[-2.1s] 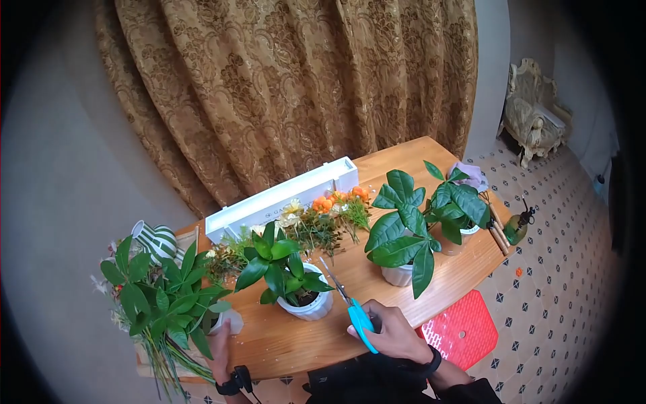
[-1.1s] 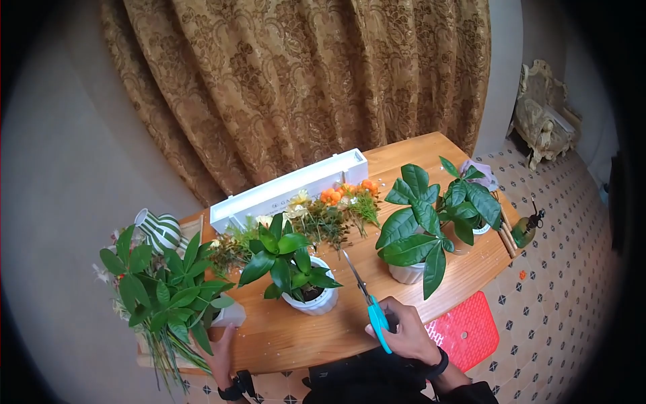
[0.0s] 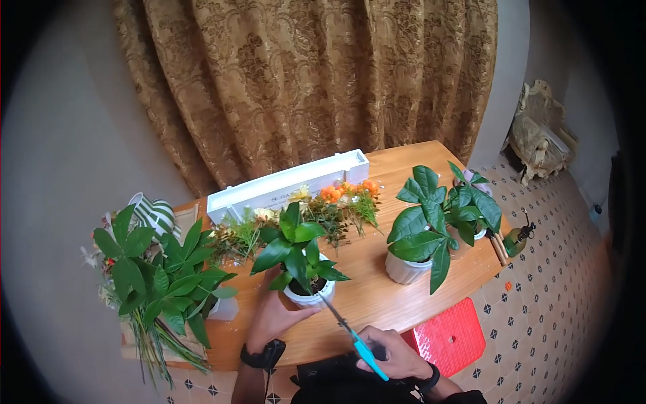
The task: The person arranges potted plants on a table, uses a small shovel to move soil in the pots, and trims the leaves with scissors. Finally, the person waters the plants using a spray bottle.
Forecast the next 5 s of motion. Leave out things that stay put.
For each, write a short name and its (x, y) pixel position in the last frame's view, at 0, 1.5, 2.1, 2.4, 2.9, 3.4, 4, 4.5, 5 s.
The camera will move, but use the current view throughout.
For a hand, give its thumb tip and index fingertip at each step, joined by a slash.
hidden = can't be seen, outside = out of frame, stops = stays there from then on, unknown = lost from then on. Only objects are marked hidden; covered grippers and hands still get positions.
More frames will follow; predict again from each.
teal-handled scissors: (354, 337) (306, 329) (285, 308) (278, 344) (301, 329) (285, 302) (279, 328) (278, 327) (257, 296)
left hand: (315, 309)/(292, 271) (316, 310)/(291, 261) (306, 295)/(290, 264) (316, 309)/(291, 260) (314, 310)/(297, 269) (310, 301)/(293, 261) (314, 307)/(293, 265) (314, 308)/(290, 260) (298, 310)/(279, 261)
right hand: (352, 365)/(356, 347) (316, 347)/(307, 352) (300, 317)/(279, 337) (297, 365)/(284, 371) (325, 350)/(299, 364) (306, 323)/(278, 343) (278, 361)/(280, 346) (278, 352)/(285, 350) (257, 322)/(261, 322)

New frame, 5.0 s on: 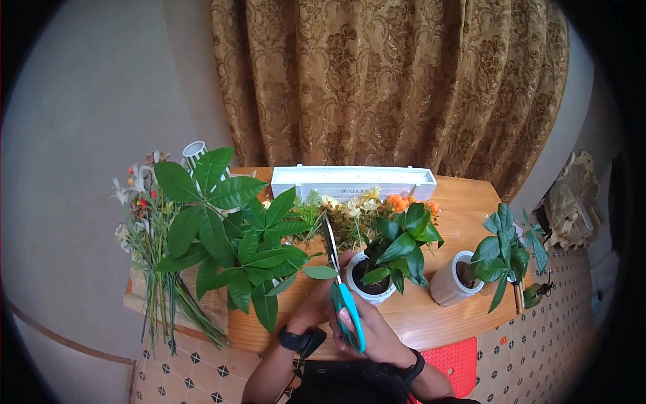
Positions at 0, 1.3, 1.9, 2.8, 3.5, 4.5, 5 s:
teal-handled scissors: (339, 285) (331, 256) (309, 237) (313, 251) (303, 254) (338, 283) (326, 284)
money tree in white hexagonal pot: (240, 248) (248, 251) (238, 251) (235, 248) (226, 244) (231, 247) (237, 249)
left hand: (362, 307)/(353, 254) (266, 302)/(254, 288) (264, 299)/(253, 287) (271, 289)/(253, 267) (268, 291)/(256, 282) (271, 290)/(260, 275) (267, 296)/(272, 278)
right hand: (337, 312)/(332, 312) (328, 282)/(321, 283) (312, 269)/(308, 260) (317, 282)/(317, 281) (312, 282)/(311, 275) (333, 314)/(335, 301) (327, 317)/(331, 306)

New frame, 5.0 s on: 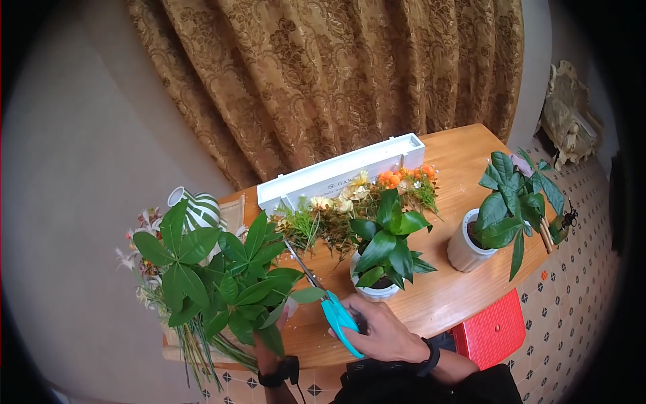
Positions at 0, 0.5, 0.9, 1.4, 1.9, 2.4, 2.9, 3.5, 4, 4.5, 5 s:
teal-handled scissors: (326, 296) (341, 303) (336, 312) (351, 324) (356, 337) (313, 325) (279, 328) (274, 365) (297, 374) (320, 380) (326, 380)
money tree in white hexagonal pot: (232, 286) (233, 286) (233, 286) (233, 285) (239, 281) (244, 279) (249, 276) (251, 276) (252, 276) (251, 278) (258, 276)
left hand: (281, 318)/(280, 299) (285, 316)/(266, 300) (287, 320)/(268, 302) (286, 318)/(268, 302) (273, 319)/(263, 313) (274, 321)/(273, 319) (282, 319)/(277, 313) (281, 321)/(275, 317) (282, 321)/(274, 315) (279, 326)/(271, 317) (280, 325)/(269, 316)
right hand: (334, 330)/(338, 315) (341, 335)/(346, 318) (340, 340)/(348, 329) (351, 353)/(357, 333) (353, 371)/(355, 345) (325, 354)/(322, 346) (299, 359)/(298, 358) (294, 386)/(297, 390) (316, 392)/(315, 394) (340, 395)/(332, 396) (346, 394)/(338, 397)

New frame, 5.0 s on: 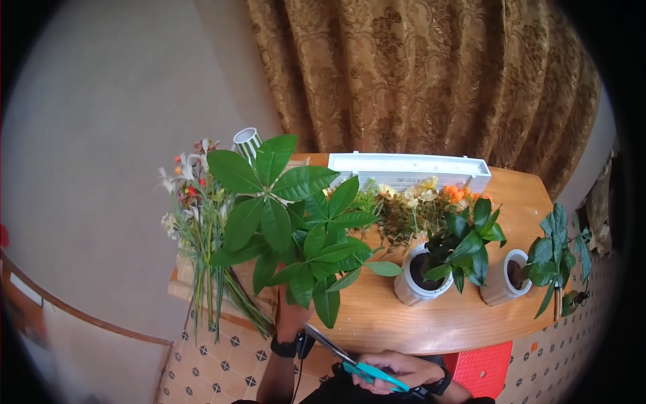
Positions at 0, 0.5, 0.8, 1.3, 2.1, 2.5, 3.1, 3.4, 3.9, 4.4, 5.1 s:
teal-handled scissors: (353, 364) (331, 348) (311, 347) (296, 339) (271, 340) (288, 315) (293, 319) (240, 301) (259, 326) (279, 345) (300, 362)
money tree in white hexagonal pot: (302, 240) (304, 240) (303, 240) (302, 239) (303, 239) (305, 236) (286, 244) (302, 238) (309, 235) stops
left hand: (305, 296)/(297, 283) (314, 295)/(307, 279) (319, 289)/(312, 274) (323, 288)/(313, 270) (328, 282)/(312, 265) (316, 298)/(303, 283) (323, 323)/(316, 288) (309, 319)/(304, 299) (316, 292)/(314, 281) (326, 287)/(296, 255) (316, 310)/(291, 288)
right hand: (371, 382)/(355, 383) (342, 369)/(333, 369) (334, 371)/(317, 371) (320, 359)/(301, 367) (298, 357)/(284, 370) (316, 333)/(293, 351) (327, 351)/(291, 358) (296, 318)/(244, 351) (292, 343)/(278, 365) (282, 380)/(292, 373) (297, 379)/(312, 371)

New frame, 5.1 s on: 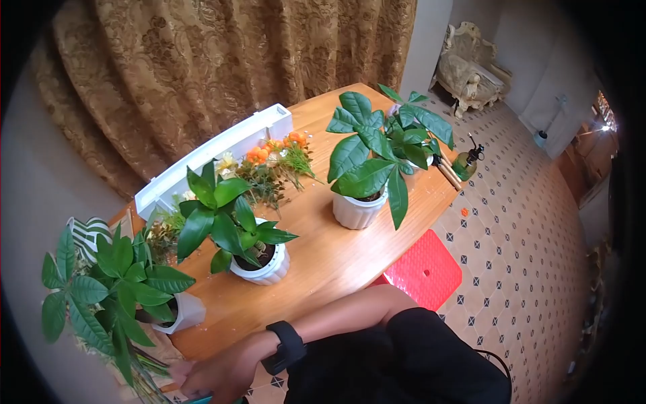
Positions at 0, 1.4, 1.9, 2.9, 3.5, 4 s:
teal-handled scissors: (198, 400) (164, 395) (108, 401) (159, 364) (174, 356) (184, 359)
money tree in white hexagonal pot: (131, 293) (131, 293) (125, 291) (169, 224) (170, 226) (158, 231)
left hand: (191, 345)/(161, 339) (324, 383)/(333, 367) (203, 348)/(184, 338) (193, 270)/(148, 257) (191, 270)/(150, 260) (187, 278)/(147, 267)
right hand: outside/(219, 401) (210, 394)/(213, 382) (158, 391)/outside (216, 383)/(217, 379) (233, 382)/(228, 373) (246, 378)/(248, 368)

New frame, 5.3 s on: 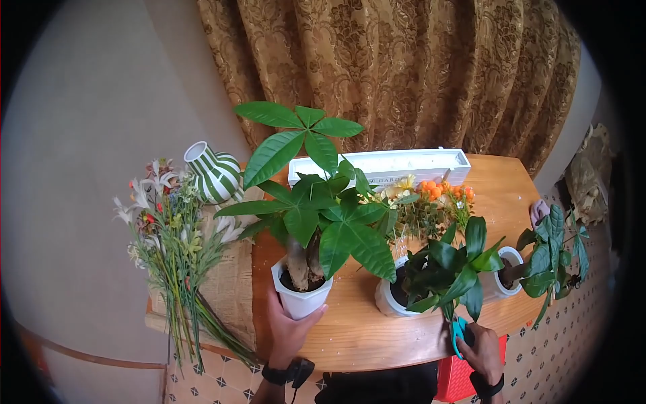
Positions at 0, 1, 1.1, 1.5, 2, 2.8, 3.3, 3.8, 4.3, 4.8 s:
teal-handled scissors: (457, 329) (456, 310) (456, 311) (454, 308) stops
money tree in white hexagonal pot: (306, 232) (292, 253) (294, 255) (292, 261) (287, 285) (284, 286) (278, 286) (272, 287) (265, 285) (250, 297)
left hand: (326, 306)/(289, 276) (322, 316)/(294, 287) (322, 317)/(295, 288) (321, 321)/(296, 293) (317, 329)/(295, 306) (293, 328)/(276, 309) (293, 329)/(277, 301) (290, 328)/(281, 310) (294, 330)/(276, 306) (297, 337)/(283, 316)
right hand: (459, 342)/(468, 334) (456, 330)/(468, 310) (456, 331)/(469, 310) (453, 335)/(462, 323) (334, 345)/(334, 313) (329, 328)/(322, 297) (325, 327)/(317, 305) (328, 318)/(324, 306) (331, 330)/(328, 302) (350, 345)/(351, 312)

